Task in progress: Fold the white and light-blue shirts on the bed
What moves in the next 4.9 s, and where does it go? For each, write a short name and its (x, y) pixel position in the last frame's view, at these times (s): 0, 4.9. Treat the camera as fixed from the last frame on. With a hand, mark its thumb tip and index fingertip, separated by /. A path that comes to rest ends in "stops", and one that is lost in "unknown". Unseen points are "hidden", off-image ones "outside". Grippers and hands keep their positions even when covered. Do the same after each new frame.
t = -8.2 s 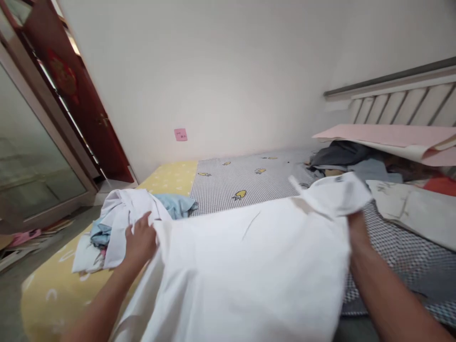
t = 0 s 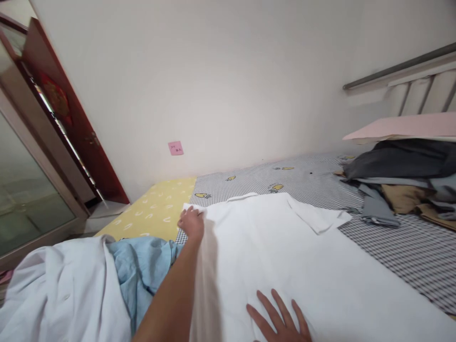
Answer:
white short-sleeved shirt: (292, 276) (324, 307)
left hand: (202, 214)/(204, 213) outside
right hand: (259, 335)/(248, 307) outside

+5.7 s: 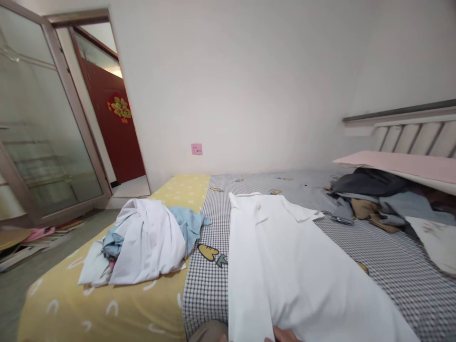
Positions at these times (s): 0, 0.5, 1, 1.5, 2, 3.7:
white short-sleeved shirt: (292, 266) (292, 266) (292, 266) (292, 266) (292, 266) (272, 261)

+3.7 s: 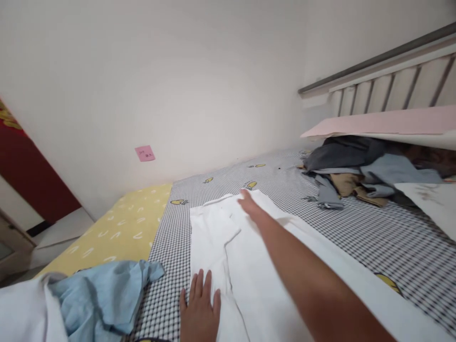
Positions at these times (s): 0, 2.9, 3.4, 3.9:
white short-sleeved shirt: (264, 280) (238, 273) (236, 264) (226, 267)
left hand: (211, 293)/(209, 272) (240, 235)/(239, 237) (240, 198)/(238, 199) (195, 230)/(191, 230)
right hand: (231, 199)/(234, 192) (276, 293)/(268, 273) (276, 299)/(268, 275) (276, 293)/(267, 274)

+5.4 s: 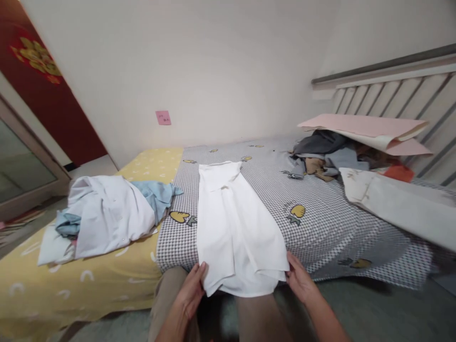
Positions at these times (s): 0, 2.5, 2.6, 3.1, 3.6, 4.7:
white short-sleeved shirt: (235, 223) (222, 236) (224, 231) (225, 221) stops
left hand: (207, 261)/(209, 260) (195, 287)/(196, 294) (198, 255)/(198, 262) (195, 223)/(195, 220) unknown
right hand: (286, 253)/(283, 253) (266, 271)/(266, 269) (260, 247)/(257, 246) (254, 216)/(252, 212) (266, 200)/(267, 193) (276, 211)/(271, 200)

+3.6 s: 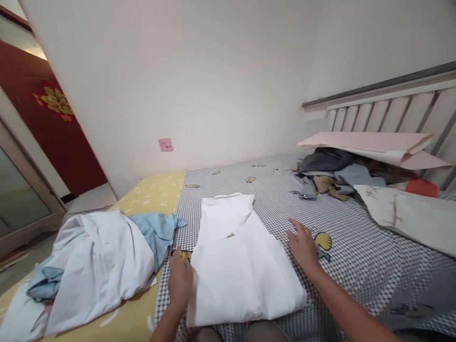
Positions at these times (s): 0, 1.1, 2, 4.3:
right hand: (286, 230)/(285, 221) (300, 244)/(291, 230) unknown

